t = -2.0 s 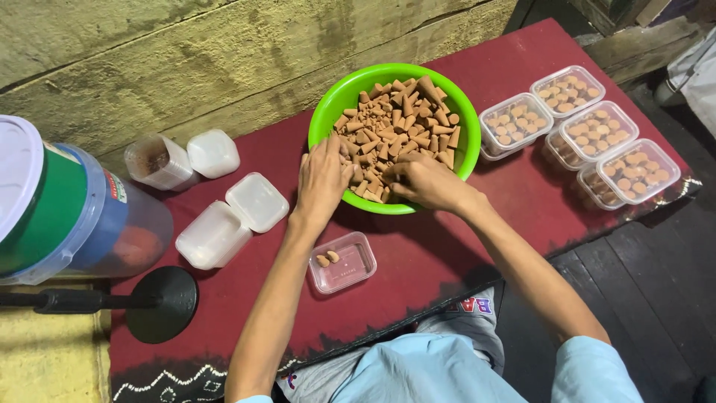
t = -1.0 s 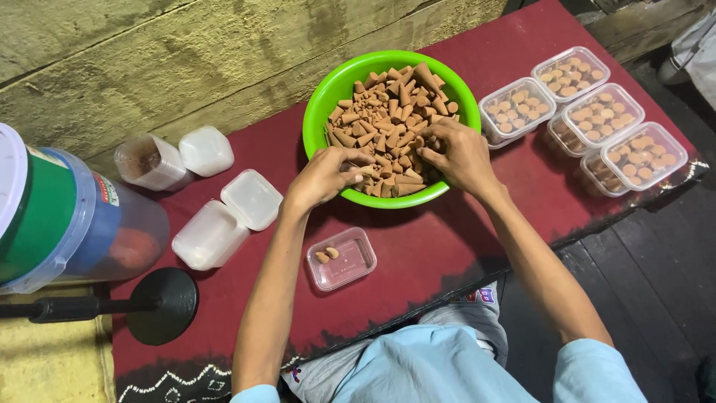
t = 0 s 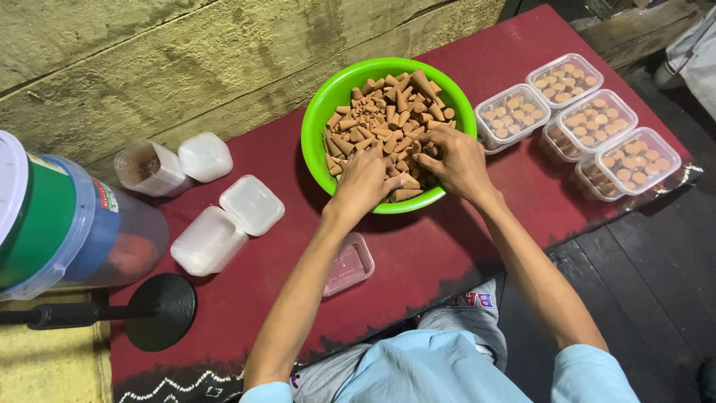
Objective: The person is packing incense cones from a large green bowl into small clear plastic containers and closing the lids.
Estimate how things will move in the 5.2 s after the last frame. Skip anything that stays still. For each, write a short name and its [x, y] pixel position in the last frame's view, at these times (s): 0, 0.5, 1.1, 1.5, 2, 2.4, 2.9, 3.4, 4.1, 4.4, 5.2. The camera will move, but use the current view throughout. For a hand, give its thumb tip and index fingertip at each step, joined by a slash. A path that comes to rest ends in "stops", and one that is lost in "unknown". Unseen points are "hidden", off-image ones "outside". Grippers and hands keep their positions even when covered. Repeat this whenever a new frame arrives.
small brown incense cone: hidden [424, 146] [353, 250] hidden hidden hidden [348, 248] stops
left hand: [404, 184]/[392, 179] [371, 207]/[367, 189] [332, 264]/[334, 259] [332, 260]/[329, 256] [333, 259]/[330, 252] [335, 260]/[331, 252] [373, 195]/[370, 195] [368, 190]/[369, 164] [361, 170]/[364, 164] [365, 175]/[366, 167] [330, 164]/[335, 157]
right hand: [417, 157]/[418, 142] [415, 154]/[421, 144] [357, 259]/[363, 256] [348, 247]/[354, 249] [349, 244]/[355, 247] [345, 248]/[351, 247] [397, 197]/[410, 179] [389, 192]/[397, 172] [407, 158]/[402, 142] [404, 185]/[416, 179] [421, 151]/[414, 126]

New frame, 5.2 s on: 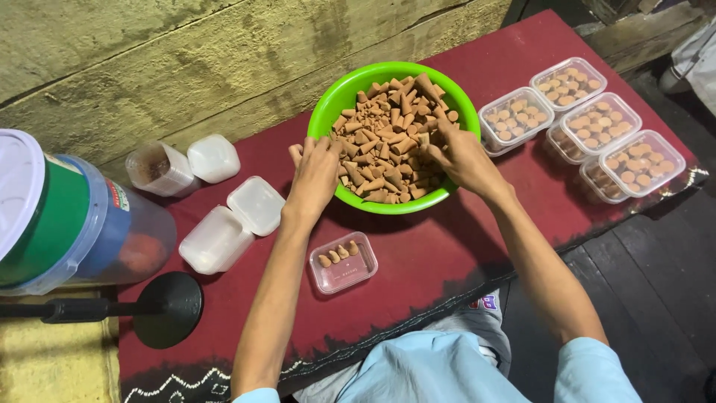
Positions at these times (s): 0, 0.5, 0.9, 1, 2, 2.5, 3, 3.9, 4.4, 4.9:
small tan incense cone: hidden hidden hidden hidden [358, 172] [322, 255] hidden hidden hidden hidden
small tan incense cone: hidden hidden hidden hidden [413, 162] [348, 251] hidden hidden hidden hidden
left hand: [336, 165]/[341, 158] [325, 160]/[334, 161] [342, 176]/[341, 175] [347, 176]/[344, 175] [362, 180]/[363, 167] [319, 259]/[322, 256] [323, 273]/[324, 274] stops
right hand: [425, 152]/[419, 128] [415, 161]/[413, 149] [416, 158]/[418, 154] [416, 161]/[415, 154] [414, 155]/[416, 145] [350, 247]/[347, 244] [337, 268]/[342, 270] [340, 265]/[343, 268] [336, 266]/[341, 267] [343, 266]/[343, 266]

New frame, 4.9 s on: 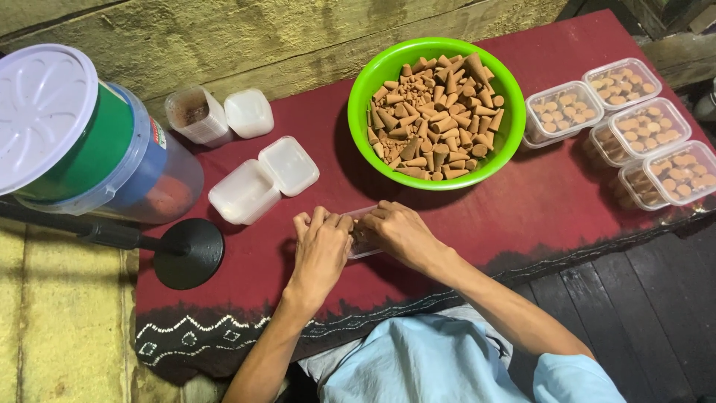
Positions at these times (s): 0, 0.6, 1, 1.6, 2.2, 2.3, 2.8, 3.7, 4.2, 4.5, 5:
left hand: [349, 239]/[350, 234] [389, 180]/[387, 169] [405, 167]/[403, 162] [395, 145]/[399, 141] [413, 166]/[409, 158] [415, 167]/[411, 158] [418, 159]/[418, 150] [379, 137]/[388, 123] [381, 135]/[392, 117] [390, 136]/[407, 125] [393, 143]/[400, 131]
right hand: [370, 233]/[371, 232] [447, 167]/[458, 159] [436, 154]/[446, 142] [470, 138]/[473, 129] [464, 139]/[464, 133] [466, 138]/[466, 132] [466, 136]/[466, 130] [451, 145]/[439, 146] [466, 134]/[463, 124] [438, 143]/[433, 130] [435, 148]/[431, 143]

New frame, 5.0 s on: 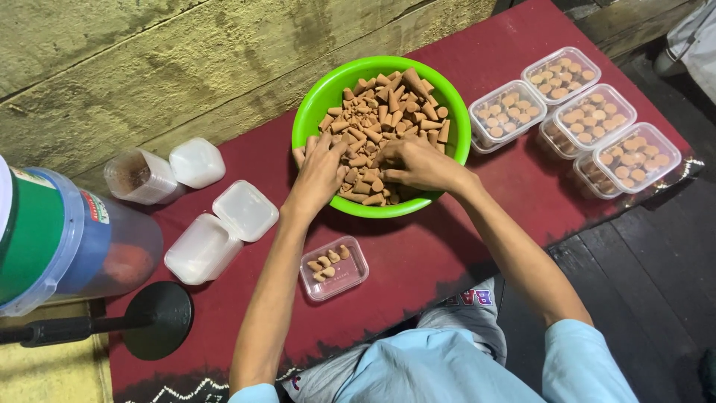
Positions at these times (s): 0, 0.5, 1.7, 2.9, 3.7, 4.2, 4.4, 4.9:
left hand: [344, 171]/[348, 159] [342, 176]/[353, 169] [310, 141]/[330, 113] [360, 131]/[354, 119] [326, 125]/[333, 106] [321, 125]/[325, 102] [333, 129]/[329, 105] [348, 161]/[332, 125]
right hand: [383, 174]/[378, 168] [380, 187]/[370, 174] [378, 136]/[369, 133] [397, 174]/[368, 169] [448, 106]/[431, 100] [413, 95]/[421, 99] [411, 98]/[422, 102] [384, 142]/[380, 126]

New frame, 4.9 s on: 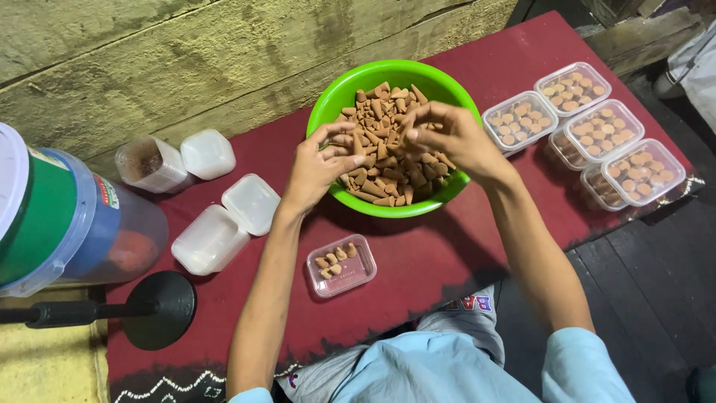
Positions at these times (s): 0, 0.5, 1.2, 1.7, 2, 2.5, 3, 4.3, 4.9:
small tan incense cone: [358, 146] [337, 240] hidden hidden hidden hidden hidden hidden [343, 268]
small brown incense cone: [407, 130] [367, 243] hidden hidden hidden hidden hidden [354, 264] [354, 264]
left hand: [366, 161]/[352, 125] [341, 251]/[342, 236] [344, 273]/[341, 270] [344, 276]/[343, 269] [337, 279]/[333, 268] [334, 280]/[331, 272] [333, 281]/[331, 269] [417, 156]/[411, 149] [404, 167]/[400, 159]
right hand: [403, 144]/[400, 128] [368, 248]/[366, 237] [358, 266]/[362, 264] [355, 264]/[362, 267] [353, 264]/[362, 267] [355, 265]/[358, 262] [351, 267]/[358, 267] [437, 126]/[435, 117] [445, 112]/[445, 104]

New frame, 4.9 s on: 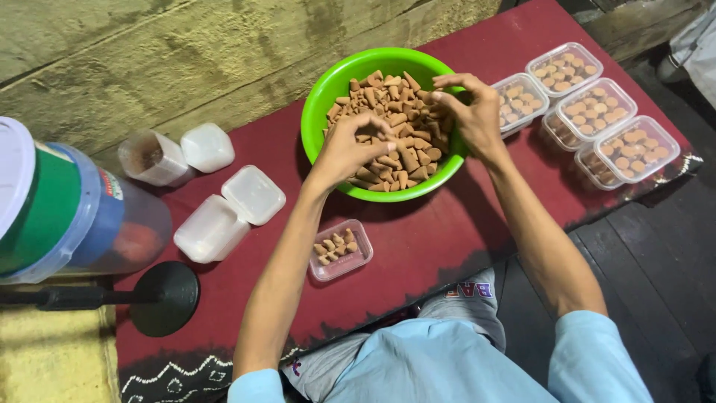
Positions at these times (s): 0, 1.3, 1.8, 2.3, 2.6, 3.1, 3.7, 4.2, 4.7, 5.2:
small tan incense cone: [393, 150] [320, 270] hidden hidden hidden [328, 270] [328, 270] [328, 270] [328, 270] hidden
small tan incense cone: [426, 96] hidden hidden hidden hidden [338, 265] [338, 265] [338, 265] [338, 265] hidden
small tan incense cone: hidden hidden hidden hidden hidden hidden hidden hidden [401, 116] [336, 255]
small brown incense cone: hidden hidden hidden hidden hidden hidden hidden hidden [427, 94] [365, 251]
left hand: [395, 146]/[391, 138] [319, 274]/[319, 267] [323, 272]/[320, 269] [325, 276]/[318, 271] [321, 275]/[318, 268] [319, 187]/[321, 178] [336, 125]/[351, 102] [384, 92]/[391, 69] [393, 110]/[397, 113] [334, 259]/[338, 253]
right hand: [436, 92]/[436, 84] [334, 270]/[340, 267] [332, 268]/[336, 262] [329, 273]/[328, 266] [326, 273]/[327, 269] [410, 150]/[414, 145] [426, 82]/[421, 89] [440, 89]/[433, 96] [429, 90]/[433, 85] [371, 254]/[369, 245]

